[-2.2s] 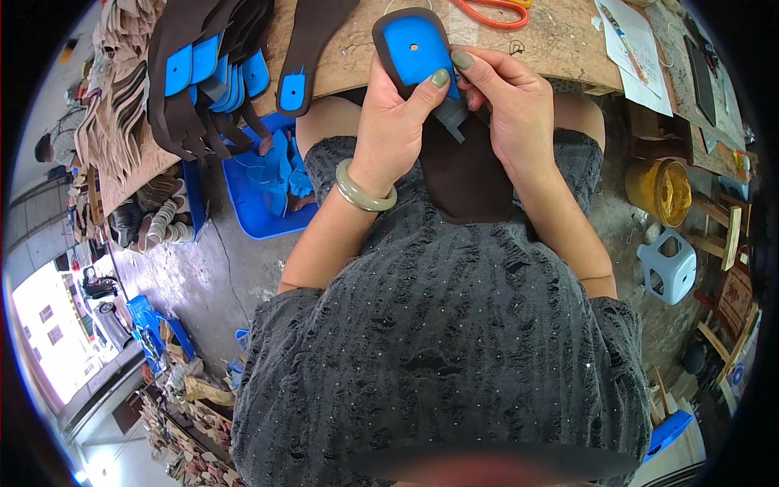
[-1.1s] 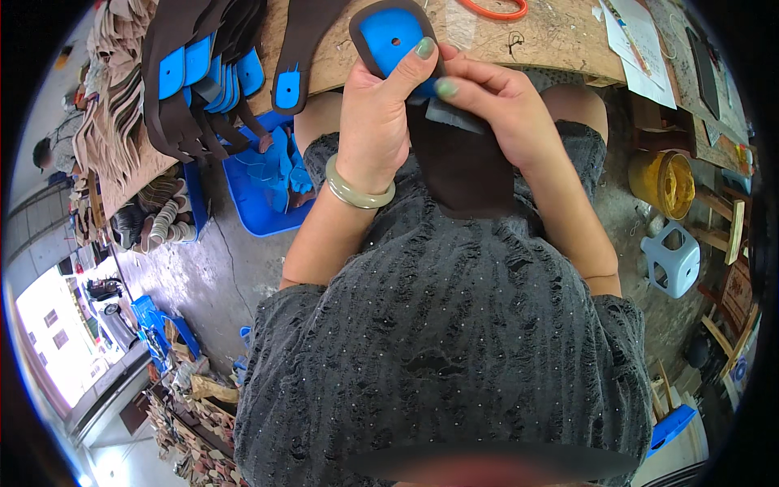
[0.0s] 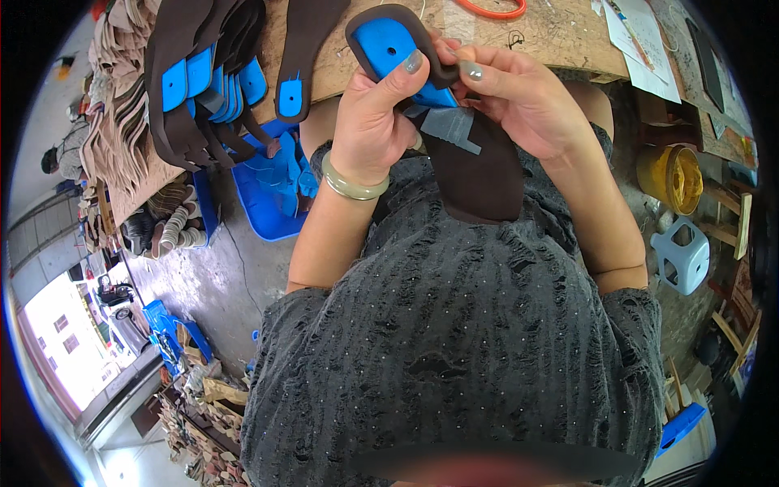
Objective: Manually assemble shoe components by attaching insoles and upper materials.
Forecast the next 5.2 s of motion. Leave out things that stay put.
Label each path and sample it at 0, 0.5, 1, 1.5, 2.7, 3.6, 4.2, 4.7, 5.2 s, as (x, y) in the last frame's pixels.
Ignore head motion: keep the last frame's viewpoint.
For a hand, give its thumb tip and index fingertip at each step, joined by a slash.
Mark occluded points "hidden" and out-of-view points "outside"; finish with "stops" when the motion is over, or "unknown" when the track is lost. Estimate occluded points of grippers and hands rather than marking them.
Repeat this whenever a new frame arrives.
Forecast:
brown wrapped insole with blue heel: (446, 122) (449, 122) (451, 121) (452, 122) (450, 112) (444, 99) (476, 113) (464, 91) (459, 89)
left hand: (410, 57)/(431, 38) (416, 55)/(435, 36) (423, 62)/(439, 44) (437, 55)/(447, 39) (421, 42)/(433, 29) (408, 33)/(428, 33) (414, 44)/(477, 53) (439, 35)/(501, 61) (432, 45)/(506, 76)
right hand: (467, 60)/(445, 71) (459, 72)/(448, 75) (459, 71)/(438, 67) (452, 84)/(449, 65) (447, 75)/(435, 68) (457, 82)/(447, 73) outside outside/(457, 1) outside

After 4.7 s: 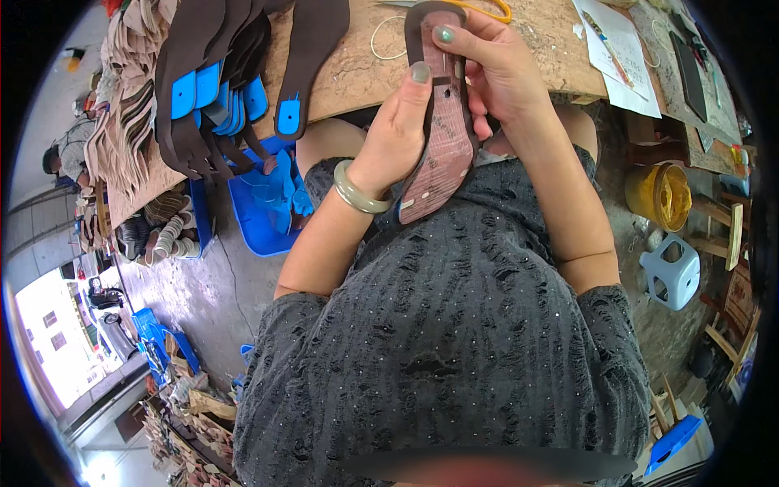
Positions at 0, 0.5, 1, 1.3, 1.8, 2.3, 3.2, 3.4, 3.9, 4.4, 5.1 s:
brown wrapped insole with blue heel: (443, 116) (438, 113) (433, 121) (434, 126) (450, 129) (461, 137) (463, 104) (468, 103) (460, 102) (427, 104) (418, 123)
left hand: (420, 64)/(478, 87) (414, 73)/(481, 101) (423, 83)/(476, 104) (430, 94)/(471, 119) (457, 108)/(489, 127) (471, 115)/(498, 134) (417, 91)/(461, 110) (445, 112)/(465, 127) (438, 107)/(447, 116) (397, 69)/(456, 87) (432, 70)/(447, 97)
right hand: (441, 29)/(439, 32) (429, 23)/(427, 24) (456, 52)/(431, 80) (444, 102)/(406, 95) (459, 43)/(419, 37) (446, 62)/(418, 41) (470, 35)/(416, 44) (459, 38)/(415, 46) (451, 42)/(425, 51) (453, 40)/(436, 41) (413, 36)/(398, 43)

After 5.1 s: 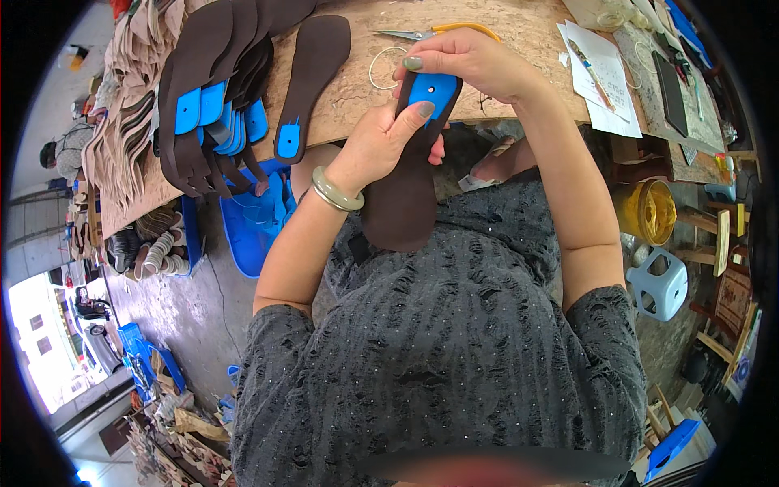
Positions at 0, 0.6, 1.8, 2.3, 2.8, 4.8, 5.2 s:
brown wrapped insole with blue heel: (414, 152) (421, 138) (389, 67) (432, 86) (422, 89) (429, 94) (454, 134)
left hand: (430, 103)/(441, 128) (426, 66)/(450, 96) (403, 82)/(431, 89) (408, 104)/(459, 121) (414, 106)/(446, 111) (426, 114)/(466, 128) (460, 154)/(475, 170)
right hand: (414, 69)/(398, 74) (434, 27)/(397, 44) (481, 116)/(474, 96) (459, 120)/(444, 85) (459, 149)/(452, 129) (466, 125)/(454, 91) (468, 65)/(461, 59)

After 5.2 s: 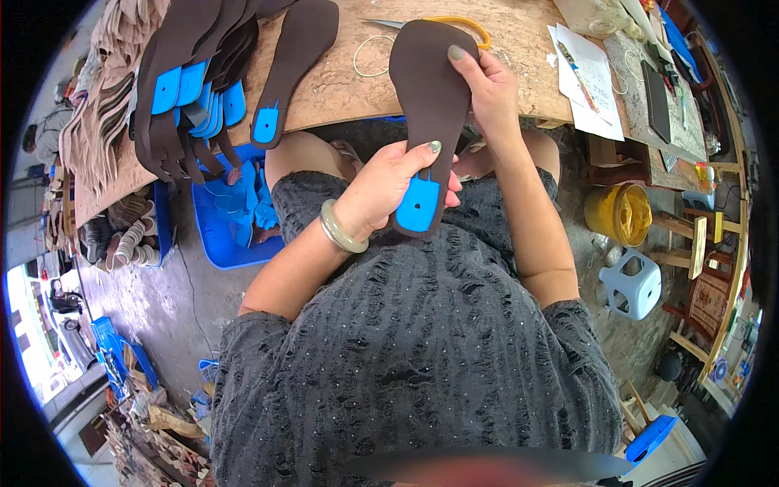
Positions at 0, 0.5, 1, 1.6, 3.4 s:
brown wrapped insole with blue heel: (432, 124) (418, 134) (361, 57) outside hidden
left hand: (438, 143)/(452, 160) (383, 53)/(384, 60) (293, 15)/(304, 30) (173, 180)/(198, 40) unknown
right hand: (451, 55)/(444, 50) (434, 50)/(424, 49) (408, 150)/(407, 75) outside unknown

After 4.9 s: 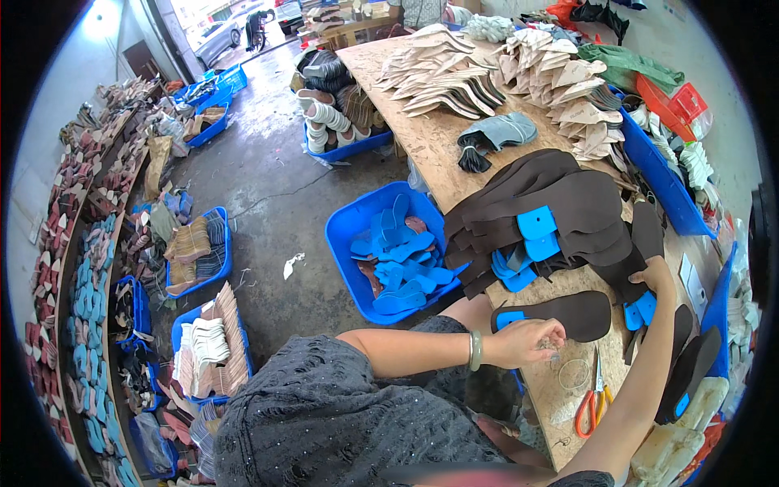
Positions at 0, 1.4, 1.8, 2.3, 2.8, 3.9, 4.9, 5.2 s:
brown insole with loose edges and blue heel: (649, 250) (595, 413) (568, 429) (557, 437) (579, 382) (585, 380) (573, 350) (563, 336)
left hand: (551, 356)/(558, 338) (579, 411)/(578, 410) (584, 399)/(587, 392) (592, 378)/(573, 396) (571, 403)/(578, 396) (577, 411)/(589, 403) (576, 405)/(592, 385) (577, 400)/(595, 380)
right hand: (637, 283)/(646, 269) (581, 430)/(588, 414) (587, 417)/(587, 407) (610, 406)/(597, 401) (618, 412)/(630, 404) (582, 408)/(598, 393) (569, 437)/(573, 427) (549, 441)/(556, 433)

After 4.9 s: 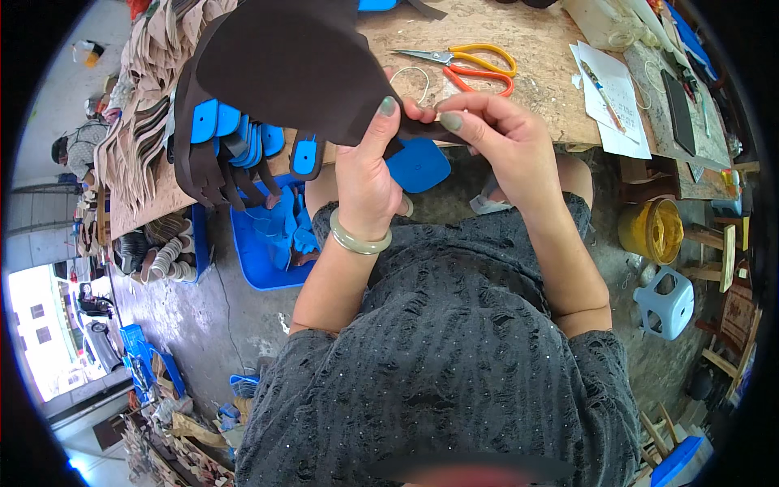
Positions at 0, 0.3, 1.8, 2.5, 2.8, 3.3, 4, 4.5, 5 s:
brown insole with loose edges and blue heel: (331, 95) (312, 106) (333, 95) (329, 93) (315, 93) (305, 112) (348, 99) (408, 129) (368, 195)
left hand: (389, 103)/(387, 72) (361, 105)/(363, 70) (341, 96)/(368, 66) (360, 98)/(384, 71) (378, 100)/(384, 72) (349, 111)/(356, 71) (388, 112)/(381, 84) (417, 153)/(417, 124) (454, 169)/(446, 157)
right hand: (454, 117)/(443, 108) (447, 149)/(442, 135) (439, 188)/(436, 172) (493, 161)/(485, 150) (443, 146)/(436, 119) (439, 164)/(436, 151) (443, 157)/(442, 150) (422, 133)/(423, 123) (493, 83)/(478, 65)

